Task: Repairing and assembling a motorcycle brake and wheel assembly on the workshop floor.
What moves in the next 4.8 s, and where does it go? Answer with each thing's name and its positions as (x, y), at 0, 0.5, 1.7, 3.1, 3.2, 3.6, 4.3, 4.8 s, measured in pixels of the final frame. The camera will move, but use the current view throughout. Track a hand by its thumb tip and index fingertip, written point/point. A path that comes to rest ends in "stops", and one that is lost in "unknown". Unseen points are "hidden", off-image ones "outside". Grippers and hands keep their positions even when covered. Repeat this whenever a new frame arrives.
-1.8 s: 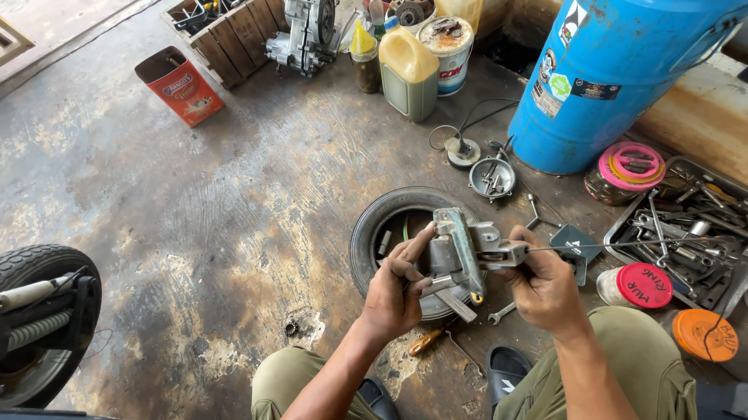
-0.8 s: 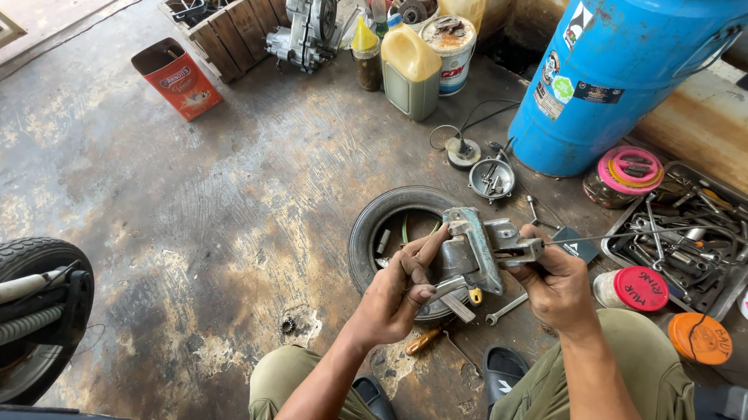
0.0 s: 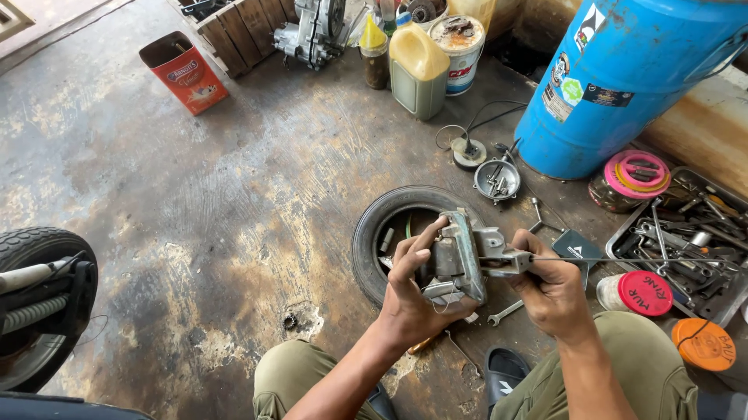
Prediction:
metal brake pedal assembly with cable: (467, 257) (466, 267) (449, 244) (442, 249) stops
left hand: (475, 297)/(429, 255) (471, 313)/(420, 273) (465, 290)/(408, 231) (395, 251)/(444, 251) (394, 250)/(442, 249) (404, 252)/(443, 247) (414, 250)/(427, 231) (408, 236)/(424, 237)
right hand: (508, 278)/(497, 274) (498, 291)/(494, 268) (477, 277)/(462, 255) (462, 274)/(470, 268) (460, 277)/(469, 271) (458, 277)/(462, 273) (458, 278)/(460, 269) (467, 260)/(465, 257)

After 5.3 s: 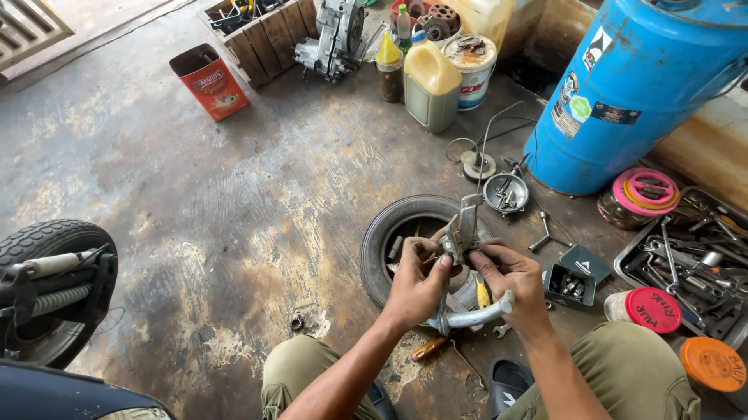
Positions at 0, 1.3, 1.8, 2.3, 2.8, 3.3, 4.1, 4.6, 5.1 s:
metal brake pedal assembly with cable: (457, 251) (473, 250) (484, 246) (486, 246) (481, 245) (477, 244) (474, 248) stops
left hand: (450, 260)/(438, 252) (450, 259)/(438, 260) (461, 285)/(447, 279) (474, 277)/(465, 269) (441, 278)/(408, 246) (458, 263)/(456, 267) (425, 279)/(422, 273) (423, 294)/(420, 298) (411, 299)/(402, 304)
right hand: (473, 256)/(473, 256) (497, 251)/(487, 232) (517, 260)/(508, 227) (520, 269)/(514, 231) (513, 264)/(512, 230) (494, 255)/(497, 233) (497, 259)/(501, 236) (505, 263)/(499, 236) (497, 264)/(492, 237)

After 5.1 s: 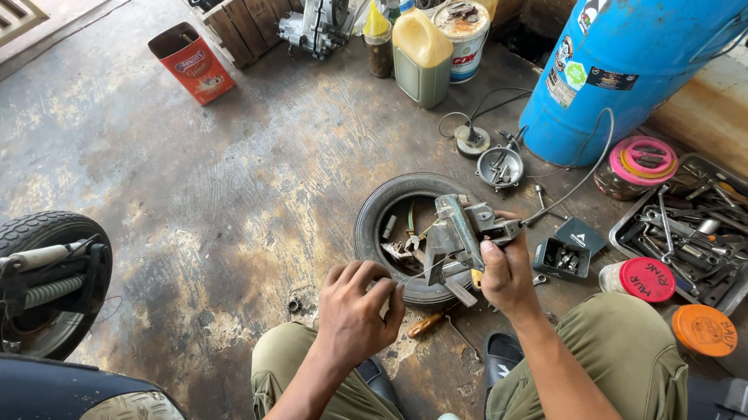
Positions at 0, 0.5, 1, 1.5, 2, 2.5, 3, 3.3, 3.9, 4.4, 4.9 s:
metal brake pedal assembly with cable: (462, 234) (465, 230) (463, 229) (463, 230) (458, 240) (453, 242) (454, 238) (456, 239) (446, 240) (445, 238) (452, 237)
left hand: (401, 284)/(392, 290) (381, 289)/(379, 291) (411, 270)/(402, 269) (427, 301)/(423, 298) (439, 297)/(430, 290) (435, 298)/(435, 297) (451, 311)/(418, 253) (435, 271)/(437, 269) (433, 285)/(437, 283) (431, 294)/(433, 293) (418, 301)/(423, 270)
right hand: (489, 246)/(484, 218) (494, 241)/(491, 214) (494, 241)/(490, 214) (492, 244)/(488, 215) (488, 263)/(486, 223) (482, 266)/(480, 228) (485, 260)/(479, 223) (470, 249)/(469, 217) (474, 252)/(468, 219) stops

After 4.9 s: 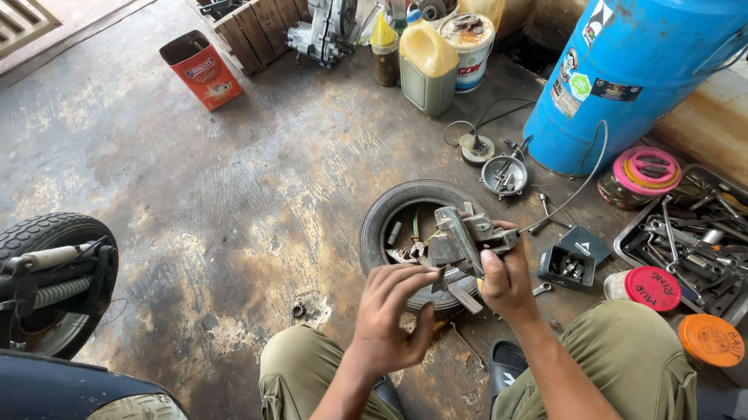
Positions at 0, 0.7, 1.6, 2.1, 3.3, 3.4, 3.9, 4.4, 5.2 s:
metal brake pedal assembly with cable: (462, 241) (456, 251) (452, 258) (448, 262) (450, 268) (449, 270) (441, 274) stops
left hand: (428, 303)/(434, 272) (436, 292)/(441, 281) (437, 290)/(441, 285) (431, 289)/(435, 282) (422, 266)/(431, 261) (422, 265)/(431, 262) (424, 272)/(432, 269) (417, 272)/(429, 249) (420, 276)/(423, 241)
right hand: (489, 258)/(480, 226) (482, 275)/(479, 241) (474, 283)/(473, 251) (469, 281)/(468, 252) (450, 263)/(455, 251) (447, 265)/(456, 253) (445, 253)/(456, 234) (449, 249)/(462, 255) (450, 251)/(462, 269)

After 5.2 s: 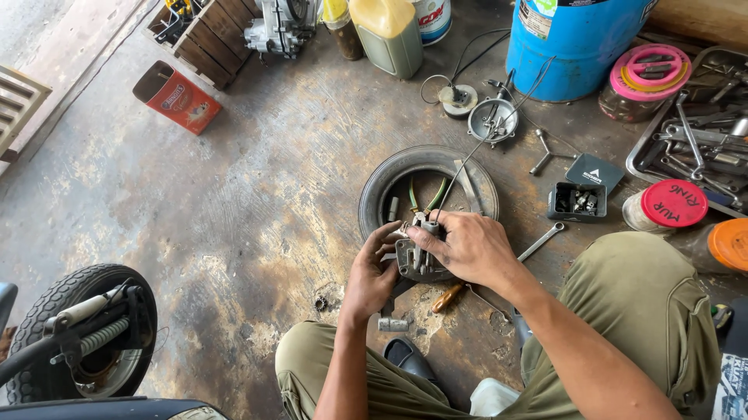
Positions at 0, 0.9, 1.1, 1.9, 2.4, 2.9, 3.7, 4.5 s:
left hand: (404, 259)/(398, 223) (434, 289)/(416, 257) (433, 278)/(418, 264) (421, 273)/(415, 275) (427, 295)/(381, 244) (445, 289)/(400, 221) (428, 296)/(384, 221) (435, 293)/(377, 222)
right hand: (416, 231)/(440, 243) (419, 229)/(441, 243) (417, 231)/(441, 246) (415, 230)/(447, 220) (438, 238)/(431, 219) (447, 242)/(429, 218) (453, 274)/(432, 252) (439, 271)/(439, 271)

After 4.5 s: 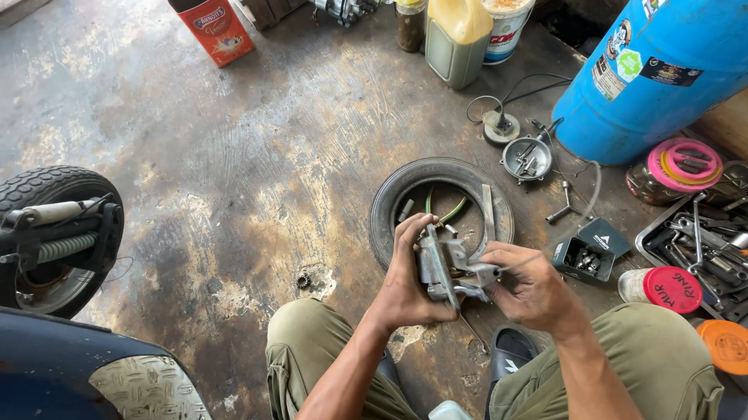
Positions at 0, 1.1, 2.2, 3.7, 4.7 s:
metal brake pedal assembly with cable: (444, 267) (431, 246) (441, 252) (436, 254) (427, 243)
left hand: (461, 300)/(430, 213) (398, 262)/(438, 262) (418, 251)/(454, 261) (432, 248)/(427, 219) (412, 241)/(412, 223)
right hand: (473, 280)/(473, 280) (453, 275)/(453, 270) (461, 244)/(460, 243) (456, 273)/(465, 274) (458, 287)/(470, 268)

